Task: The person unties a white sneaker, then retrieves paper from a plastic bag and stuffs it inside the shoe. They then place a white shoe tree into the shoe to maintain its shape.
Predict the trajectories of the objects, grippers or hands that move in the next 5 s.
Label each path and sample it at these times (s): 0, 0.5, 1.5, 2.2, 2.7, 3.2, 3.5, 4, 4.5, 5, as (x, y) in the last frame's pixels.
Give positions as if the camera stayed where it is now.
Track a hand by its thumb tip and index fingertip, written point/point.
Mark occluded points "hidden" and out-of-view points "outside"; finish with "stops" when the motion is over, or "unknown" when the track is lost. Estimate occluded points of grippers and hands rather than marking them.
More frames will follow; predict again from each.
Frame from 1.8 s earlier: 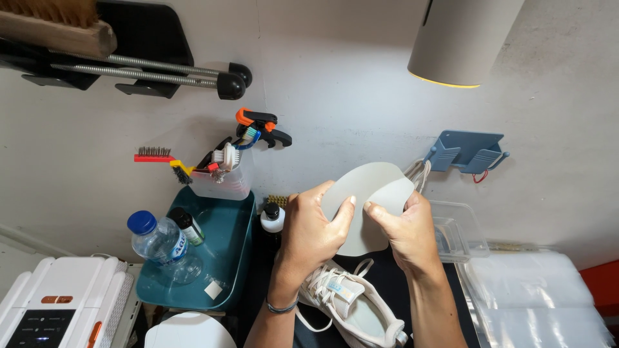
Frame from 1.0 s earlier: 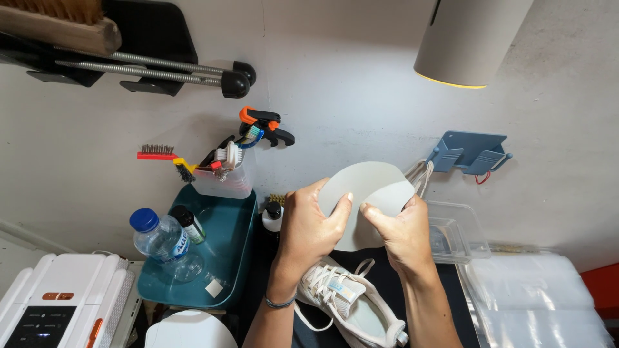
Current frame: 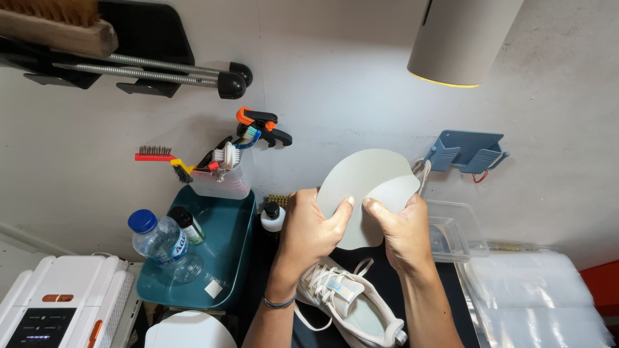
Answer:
white cardboard shoe tree insert: (366, 193) (367, 191) (366, 186) (360, 184) (358, 184) (357, 182) (361, 179) (364, 176) (355, 175) (357, 172)
left hand: (348, 198)/(343, 219) (348, 200)/(341, 220) (341, 208)/(330, 229) (345, 212)/(331, 228) (327, 204)/(312, 225) (332, 204)/(320, 228) (340, 214)/(327, 232) (340, 210)/(323, 233) (335, 208)/(321, 233) (343, 212)/(337, 233)
right hand: (358, 199)/(371, 189) (357, 203)/(369, 187) (358, 204)/(370, 192) (349, 208)/(359, 188) (344, 213)/(355, 195) (341, 215)/(350, 198) (351, 217)/(358, 200) (344, 213)/(355, 199) (355, 229)/(359, 218) (342, 221)/(347, 206)

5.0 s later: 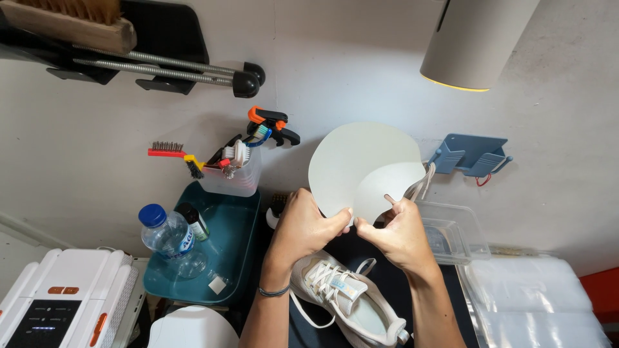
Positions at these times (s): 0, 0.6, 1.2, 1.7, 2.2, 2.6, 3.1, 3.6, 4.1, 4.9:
white cardboard shoe tree insert: (364, 171) (370, 175) (358, 225) (360, 254) (361, 286) (352, 283) (335, 281) (336, 288) (331, 293) (325, 283)
left hand: (350, 210)/(344, 230) (360, 203)/(344, 193) (314, 240)/(329, 172) (326, 271)/(340, 204) (348, 323)/(338, 232) (339, 299)/(330, 224) (316, 280)/(308, 210) (313, 290)/(337, 228) (302, 279)/(332, 227) (300, 269)/(321, 232)
right hand: (348, 219)/(353, 205) (368, 207)/(365, 200) (370, 248)/(388, 196) (415, 314)/(393, 259) (408, 338)/(391, 286) (376, 333)/(389, 272) (417, 342)/(392, 250) (371, 291)/(378, 269) (365, 305)/(374, 277) (375, 303)/(379, 287)

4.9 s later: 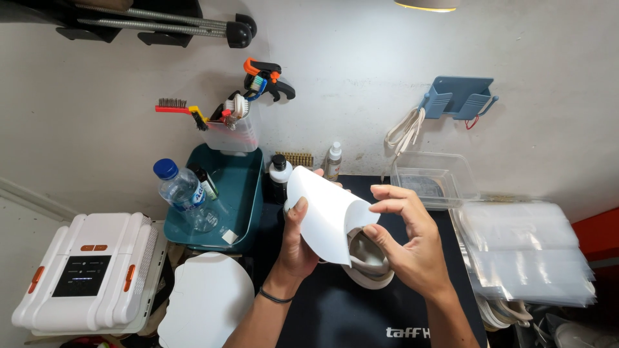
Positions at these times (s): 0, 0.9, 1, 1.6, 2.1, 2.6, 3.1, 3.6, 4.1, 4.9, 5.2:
white cardboard shoe tree insert: (324, 213) (325, 213) (324, 212) (323, 210) (323, 213) (329, 223) (330, 229) (340, 229) (363, 226) (394, 249) (368, 245)
white sneaker: (362, 259) (362, 259) (362, 259) (362, 259) (362, 259) (362, 259) (362, 259) (362, 259) (362, 259) (362, 259) (367, 234)
left hand: (301, 200)/(319, 174) (340, 233)/(320, 187) (335, 230)/(317, 190) (339, 227)/(320, 188) (326, 230)/(318, 187) (333, 241)/(332, 200) (337, 254)/(333, 207) (340, 252)/(336, 206) (353, 242)/(347, 197) (347, 229)/(340, 229) (351, 232)/(343, 234)
right hand: (368, 225)/(371, 213) (358, 236)/(350, 235) (358, 239)/(351, 230) (357, 239)/(359, 244) (393, 208)/(389, 198) (361, 226)/(366, 222) (361, 232)/(367, 231) (358, 263)/(367, 212) (376, 250)/(380, 201) (405, 279)/(410, 227) (364, 269)/(376, 225)

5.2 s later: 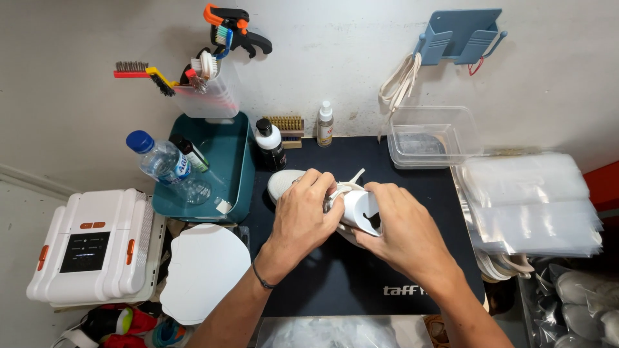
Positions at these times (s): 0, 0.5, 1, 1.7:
white cardboard shoe tree insert: (359, 210) (340, 200) (348, 204) (341, 220)
white sneaker: (333, 202) (309, 197) (309, 203) (314, 217)
left hand: (340, 197)/(331, 200) (326, 187)/(326, 188) (331, 219)/(314, 211) (329, 231)/(317, 212)
right hand: (355, 234)/(367, 188) (318, 227)/(343, 163) (351, 212)/(350, 217) (356, 223)/(367, 213)

